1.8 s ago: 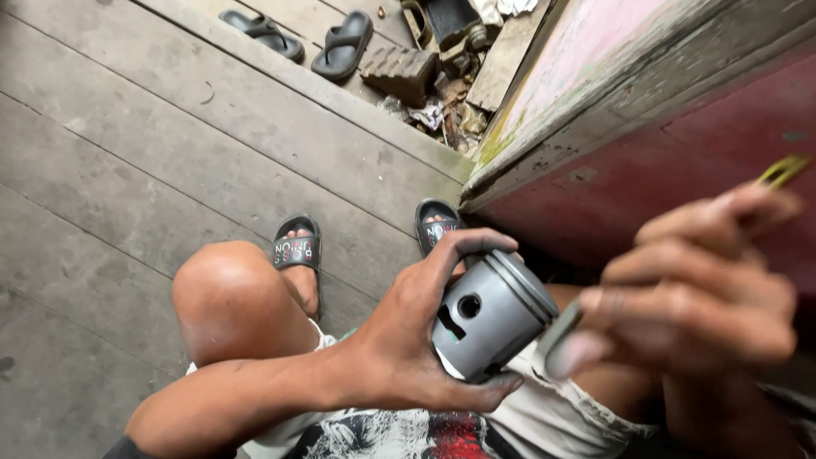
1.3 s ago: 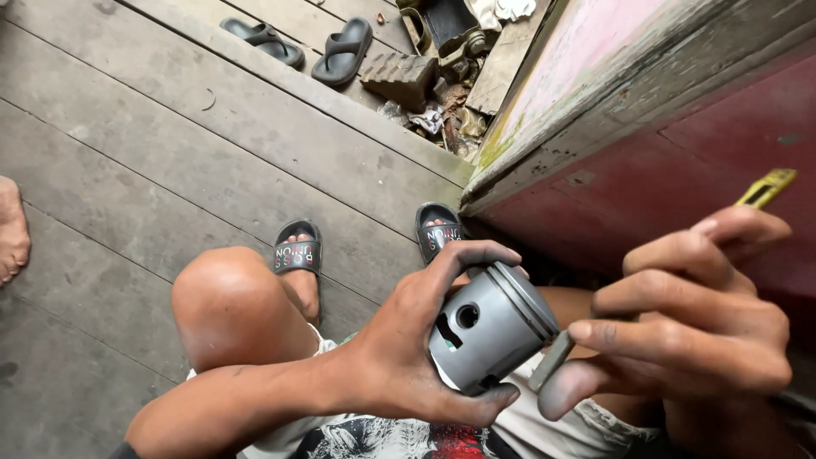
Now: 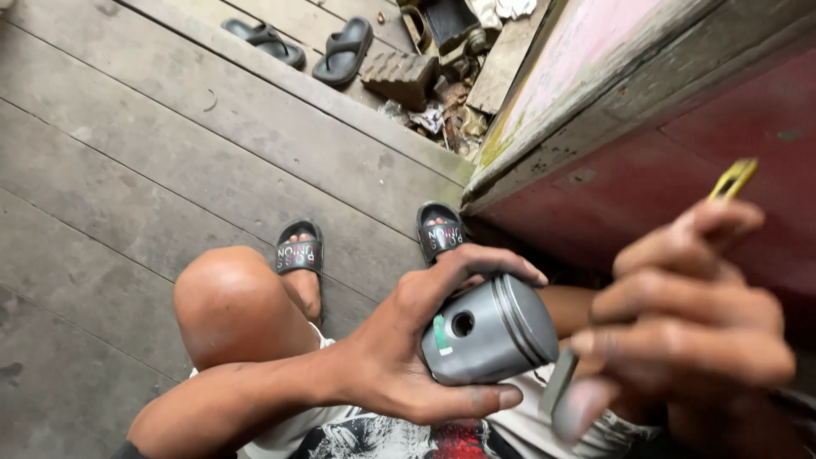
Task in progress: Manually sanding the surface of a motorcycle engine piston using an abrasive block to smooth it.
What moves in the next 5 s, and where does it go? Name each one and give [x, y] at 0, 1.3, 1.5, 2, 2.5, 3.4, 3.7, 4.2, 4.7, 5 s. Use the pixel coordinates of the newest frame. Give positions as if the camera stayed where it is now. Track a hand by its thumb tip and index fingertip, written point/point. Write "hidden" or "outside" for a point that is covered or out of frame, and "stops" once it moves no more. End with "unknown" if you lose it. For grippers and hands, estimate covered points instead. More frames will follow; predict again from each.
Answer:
gray metal engine piston: [491, 331] [483, 321] [484, 324] [488, 329] [497, 334] [510, 324] [516, 327] [536, 338] [541, 334] [537, 326]
gray abrasive block with yellow handle: [561, 377] [570, 337] [570, 337] [573, 340] [556, 362] [577, 328] [544, 374] [559, 382] [572, 345] [578, 329]
left hand: [514, 393]/[531, 269] [510, 381]/[527, 252] [511, 374]/[529, 251] [504, 364]/[533, 260] [505, 358]/[536, 273] [504, 347]/[538, 278] [478, 323]/[521, 272] [513, 327]/[535, 296] [520, 330]/[539, 291] [519, 323]/[539, 287]
right hand: [625, 368]/[586, 325] [568, 399]/[586, 317] [582, 409]/[582, 329] [562, 398]/[592, 319] [557, 394]/[589, 320] [559, 382]/[599, 310] [598, 396]/[586, 328] [561, 405]/[590, 336] [605, 379]/[613, 330] [567, 369]/[606, 311]

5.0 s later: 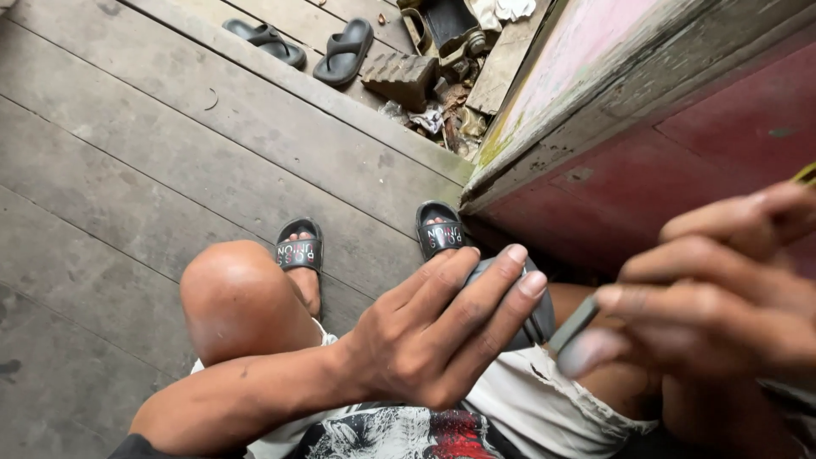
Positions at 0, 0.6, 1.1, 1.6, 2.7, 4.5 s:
gray metal engine piston: [533, 321] [537, 326] [533, 318] [525, 317] [513, 320] [498, 309]
gray abrasive block with yellow handle: [573, 325] [559, 356] [574, 320] [544, 359] [536, 378] [548, 334]
left hand: [516, 318]/[535, 283] [522, 318]/[535, 286] [510, 315]/[533, 277] [497, 319]/[525, 270] [474, 311]/[512, 265] [473, 315]/[499, 251]
right hand: [562, 365]/[599, 308] [557, 394]/[586, 318] [576, 360]/[600, 297] [569, 354]/[585, 286] [576, 377]/[577, 329] [539, 381]/[569, 315]

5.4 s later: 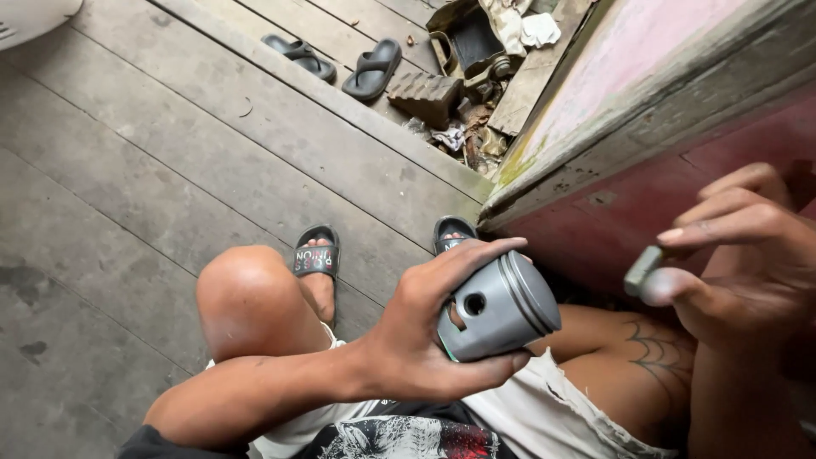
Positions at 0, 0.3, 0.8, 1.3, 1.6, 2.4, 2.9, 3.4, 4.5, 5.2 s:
gray metal engine piston: [497, 309] [456, 282] [449, 289] [427, 293] [438, 290] [460, 298] [474, 288] [487, 300] [502, 304] [506, 304]
gray abrasive block with yellow handle: [643, 270] [644, 256] [607, 280] [557, 265] [541, 288] [511, 316] [552, 287] [546, 320] [531, 344] [525, 350]
left hand: [525, 355]/[521, 241] [483, 335]/[483, 223] [462, 321]/[471, 223] [444, 343]/[458, 234] [454, 343]/[467, 234] [484, 341]/[470, 234] [509, 341]/[496, 243] [514, 346]/[518, 265] [506, 344]/[533, 259] [505, 335]/[536, 259]
right hand: [649, 283]/[677, 238] [666, 266]/[660, 228] [622, 269]/[607, 252] [570, 280]/[564, 237] [556, 284]/[558, 269] [528, 316]/[531, 295] [563, 286]/[570, 261] [548, 318]/[565, 289] [534, 344]/[557, 312] [540, 357]/[549, 317]

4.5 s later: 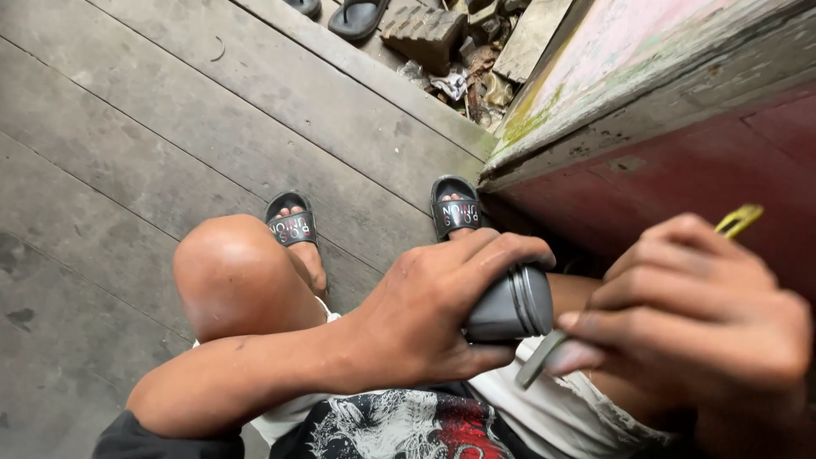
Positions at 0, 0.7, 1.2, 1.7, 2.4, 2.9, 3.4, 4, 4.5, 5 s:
gray metal engine piston: [507, 306] [512, 306] [508, 307] [510, 297] [557, 292] [542, 298] [510, 310] [505, 304] [506, 311] [509, 314]
gray abrasive block with yellow handle: [541, 357] [533, 361] [533, 354] [552, 342] [625, 329] [557, 358] [545, 343] [551, 314] [539, 330] [529, 355]
left hand: [510, 349]/[548, 257] [509, 338]/[551, 257] [509, 330]/[547, 257] [518, 325]/[549, 253] [527, 335]/[615, 243] [556, 333]/[583, 245] [524, 345]/[544, 268] [521, 345]/[537, 260] [520, 349]/[540, 264] [533, 349]/[543, 264]
right hand: [545, 358]/[573, 320] [551, 373]/[562, 323] [553, 382]/[560, 319] [569, 338]/[603, 302] [644, 330]/[667, 290] [578, 369]/[617, 332] [567, 348]/[613, 322] [556, 328]/[598, 307] [550, 330]/[589, 310] [543, 354]/[574, 333]

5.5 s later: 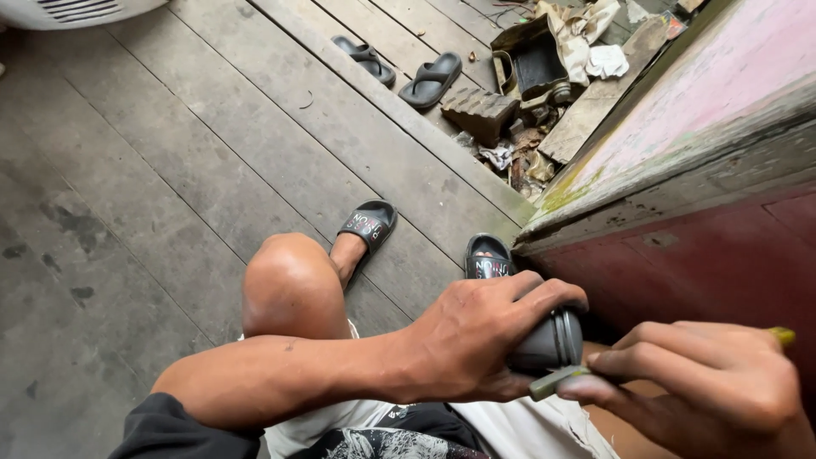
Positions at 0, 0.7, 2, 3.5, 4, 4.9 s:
gray metal engine piston: [546, 342] [549, 343] [581, 305] [574, 333] stops
gray abrasive block with yellow handle: [557, 380] [566, 382] [619, 347] [593, 368] [583, 374] [628, 332]
left hand: [559, 380]/[580, 302] [560, 385]/[583, 303] [605, 339]/[613, 258] [568, 331]/[608, 292] [565, 340]/[607, 286] [561, 359]/[606, 287]
right hand: [572, 386]/[605, 366] [582, 377]/[615, 360] [626, 369]/[656, 330] [623, 394]/[639, 344] [604, 387]/[640, 351] [627, 357]/[654, 331]

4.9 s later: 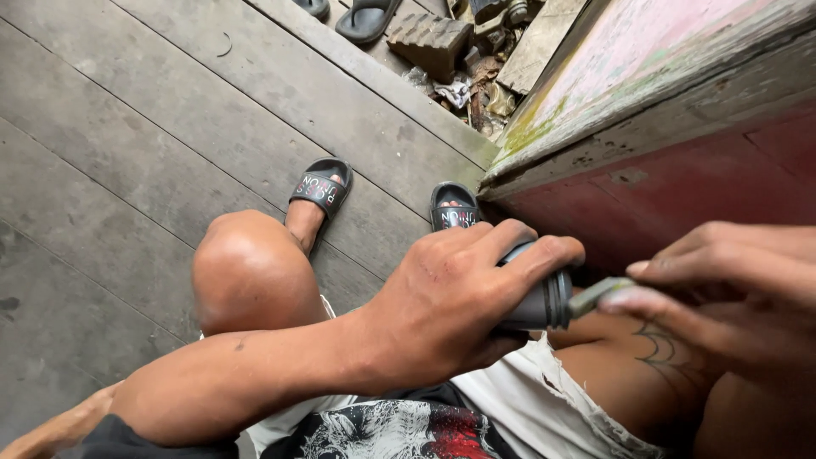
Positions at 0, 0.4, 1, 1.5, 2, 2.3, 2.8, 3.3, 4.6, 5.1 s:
gray abrasive block with yellow handle: [597, 296] [572, 343] [587, 312] [581, 312] [577, 312] [556, 344] [556, 342] [555, 349] [578, 314] [580, 302]
left hand: [528, 331]/[573, 253] [544, 332]/[574, 252] [523, 328]/[574, 249] [525, 332]/[568, 241] [540, 341]/[570, 254] [538, 343]/[566, 256] [544, 344]/[567, 254] [549, 343]/[569, 254] [535, 341]/[566, 255] [533, 343]/[565, 257]
right hand: [597, 323]/[624, 293] [579, 353]/[609, 315] [600, 333]/[620, 294] [589, 322]/[617, 297] [586, 319]/[615, 296] [573, 337]/[593, 315] [575, 334]/[603, 313] [573, 346]/[595, 324] [577, 339]/[611, 316] [588, 326]/[612, 307]

